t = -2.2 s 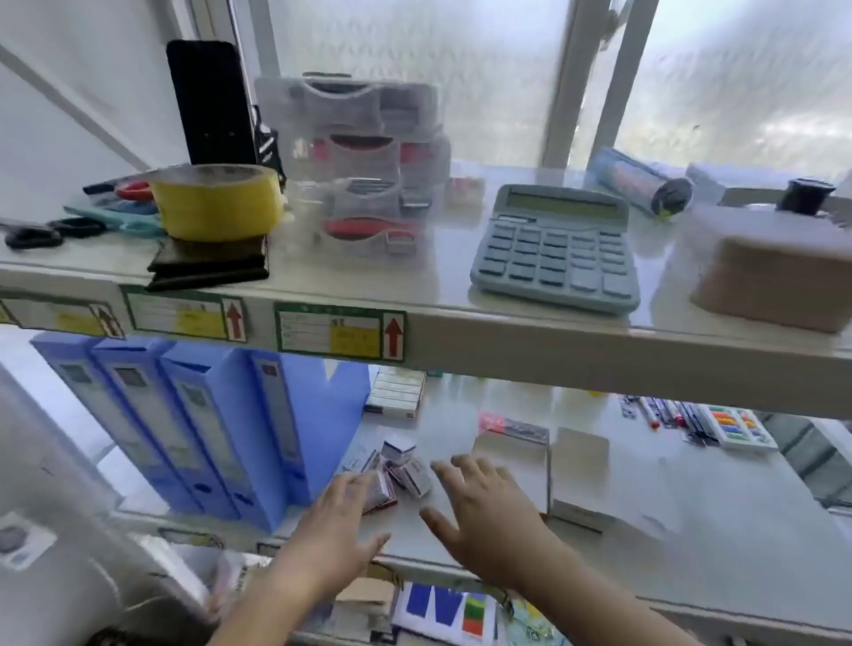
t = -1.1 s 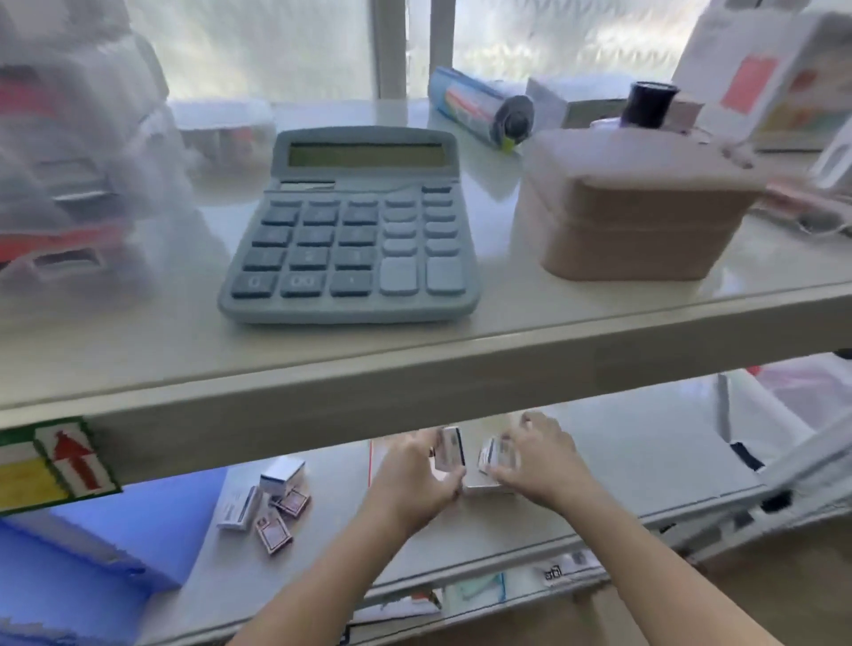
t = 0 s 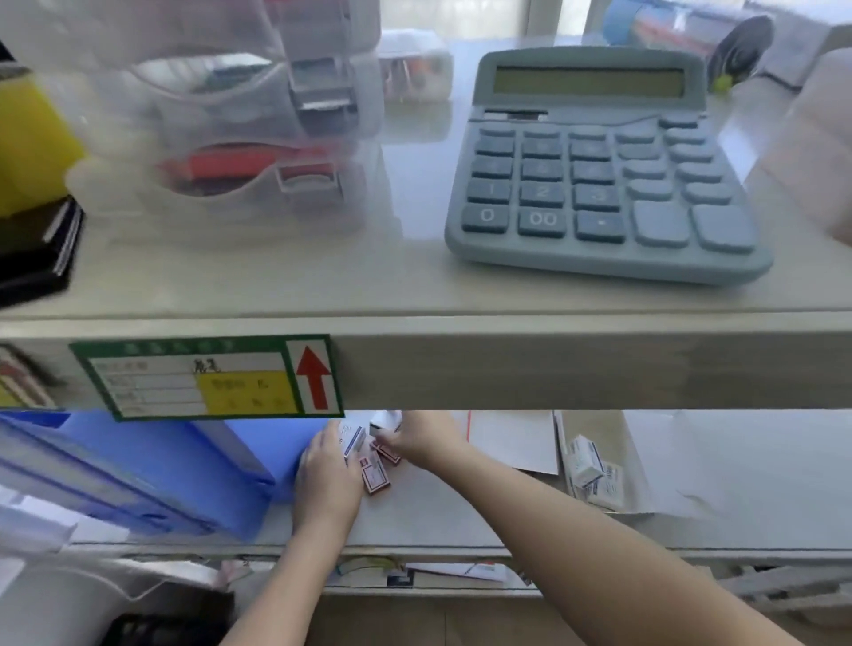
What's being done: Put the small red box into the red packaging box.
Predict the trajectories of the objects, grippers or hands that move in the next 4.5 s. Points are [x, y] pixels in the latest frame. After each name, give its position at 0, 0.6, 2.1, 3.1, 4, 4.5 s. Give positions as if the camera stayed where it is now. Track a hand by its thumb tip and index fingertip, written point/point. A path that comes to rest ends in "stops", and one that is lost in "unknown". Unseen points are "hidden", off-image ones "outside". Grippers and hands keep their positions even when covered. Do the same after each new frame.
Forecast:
small white box: [350, 438] [582, 437] [581, 427] stops
small white box: [386, 421] [619, 439] stops
small red box: [387, 450] [387, 450] [449, 434] [455, 464] [465, 494] [488, 497]
small red box: [374, 474] [374, 474] [408, 452] [439, 494] [432, 499] [432, 503]
red packaging box: [511, 441] [511, 441] [511, 441] [471, 470] [455, 470] [455, 470]
left hand: [355, 445]/[340, 423] [591, 439]/[574, 438] [416, 465]/[400, 428] [451, 503]/[444, 459] [451, 502]/[441, 467] [444, 507]/[439, 476]
right hand: [373, 423]/[389, 409] [608, 445]/[637, 453] [441, 440]/[457, 428] [501, 561]/[489, 557] [464, 511]/[460, 471] [483, 502]/[484, 478]

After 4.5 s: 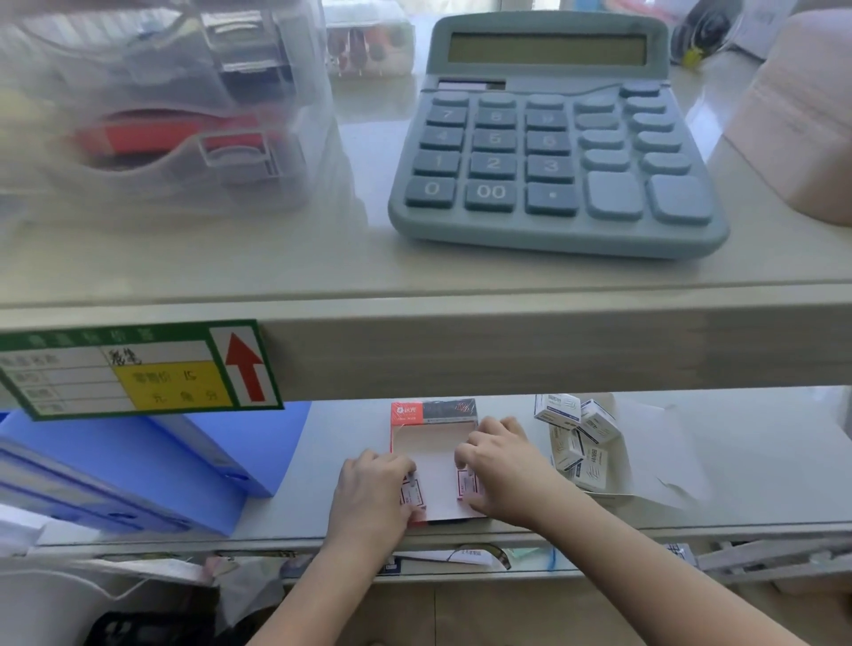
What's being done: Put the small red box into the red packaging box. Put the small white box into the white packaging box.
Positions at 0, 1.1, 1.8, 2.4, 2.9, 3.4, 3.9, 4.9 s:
small white box: [556, 410] [556, 410] [556, 410] [556, 410] [572, 406] [562, 406] [579, 421] [599, 417]
small white box: [566, 448] [566, 448] [566, 448] [566, 448] [566, 448] [574, 450] [632, 455] [646, 490]
small red box: [467, 485] [451, 470] [441, 453] [435, 443] [430, 436] stops
small red box: [411, 493] [437, 472] [425, 455] [416, 445] [410, 437] stops
red packaging box: [434, 459] [445, 462] [435, 450] [437, 436] stops
left hand: [423, 497]/[418, 465] [436, 500]/[450, 468] [431, 478]/[436, 450] [456, 423]/[446, 406] [567, 419]/[576, 388] [578, 422]/[563, 389] [591, 438]/[581, 416] [606, 437]/[603, 405]
right hand: [462, 490]/[463, 466] [489, 550]/[464, 535] [484, 528]/[461, 515] [581, 425]/[580, 410] [604, 419]/[600, 391] [577, 453]/[579, 434] [633, 477]/[642, 435] [647, 505]/[648, 454]

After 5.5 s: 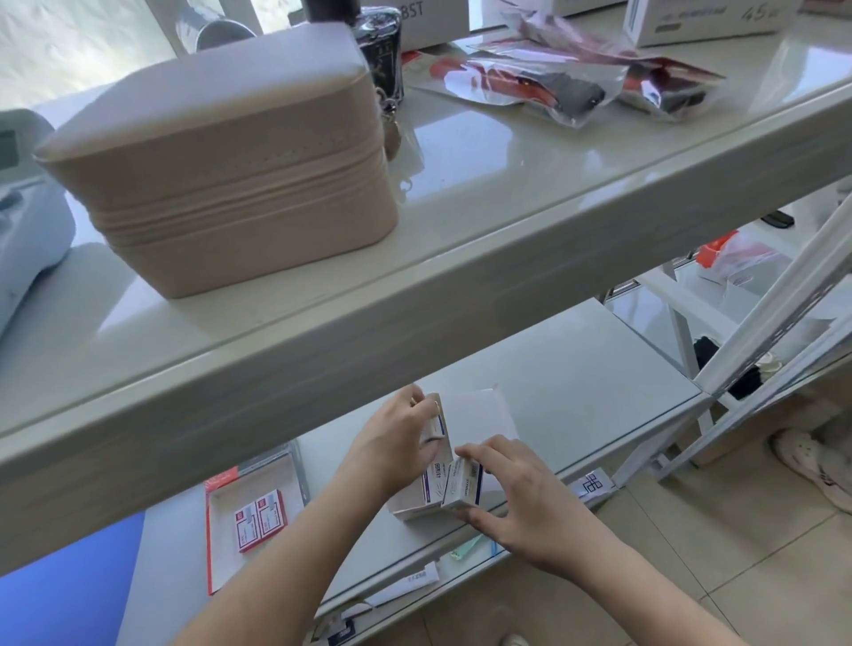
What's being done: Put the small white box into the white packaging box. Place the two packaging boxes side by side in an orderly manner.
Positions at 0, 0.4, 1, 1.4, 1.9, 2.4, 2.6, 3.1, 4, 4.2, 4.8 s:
small white box: [431, 424] [417, 428] [397, 435] [397, 435] [397, 435] [397, 435] [397, 435] [397, 435] [397, 435] [397, 435] [364, 435]
small white box: hidden [430, 424] [427, 423] [427, 423] [427, 423] [427, 423] [427, 423] [427, 423] [427, 423] [427, 423] [393, 420]
small white box: [435, 480] [435, 480] [431, 473] [420, 476] [405, 481] [400, 494] [402, 494] [320, 538] [320, 538] [320, 538] [302, 537]
small white box: [463, 484] [467, 485] [468, 489] [458, 468] [415, 465] [407, 483] [408, 492] [355, 523] [355, 523] [355, 523] [339, 516]
small red box: [269, 513] [269, 513] [269, 513] [269, 513] [269, 513] [269, 513] [269, 513] [269, 513] [315, 518] [311, 519] [307, 506]
small red box: [246, 525] [246, 525] [246, 525] [246, 525] [246, 525] [246, 525] [246, 525] [246, 525] [292, 529] [288, 530] [284, 518]
red packaging box: [257, 515] [257, 515] [257, 515] [257, 515] [257, 515] [257, 515] [257, 515] [257, 515] [299, 512] [295, 512] [291, 501]
white packaging box: [423, 459] [423, 459] [423, 459] [423, 459] [423, 459] [423, 459] [423, 459] [423, 459] [374, 479] [371, 480] [364, 468]
left hand: [437, 440]/[433, 421] [432, 444]/[426, 416] [448, 526]/[461, 474] [422, 515]/[424, 485] [417, 535]/[435, 481] [417, 507]/[415, 474] [416, 503]/[414, 476] [230, 546]/[197, 526] [273, 559]/[262, 520] [292, 571]/[246, 524] [293, 556]/[248, 508]
right hand: [451, 503]/[454, 445] [455, 506]/[457, 448] [467, 513]/[471, 458] [468, 492]/[469, 439] [429, 478]/[424, 432] [417, 476]/[432, 462] [421, 469]/[427, 463] [441, 455]/[449, 435] [392, 468]/[393, 461] [388, 511]/[405, 441] [388, 496]/[390, 444]

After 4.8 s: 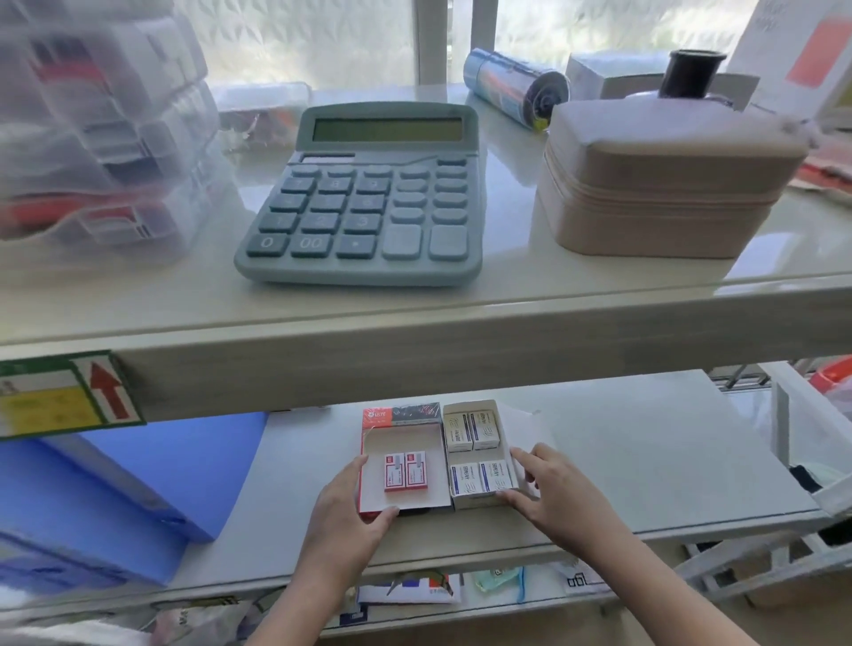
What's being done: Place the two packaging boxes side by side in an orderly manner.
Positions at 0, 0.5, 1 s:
small white box: [458, 430] [450, 404] [447, 393]
small white box: [483, 428] [474, 400] [470, 390]
small white box: [465, 480] [456, 452] [459, 440]
small white box: [495, 476] [484, 449] [486, 438]
small red box: [415, 469] [409, 441] [409, 430]
small red box: [394, 472] [388, 443] [390, 431]
red packaging box: [403, 459] [398, 432] [400, 419]
white packaging box: [478, 454] [467, 426] [466, 415]
left hand: [395, 507]/[367, 452] [391, 469]/[366, 424] [389, 455]/[369, 415]
right hand: [496, 486]/[503, 442] [483, 451]/[497, 433] [483, 434]/[495, 409]

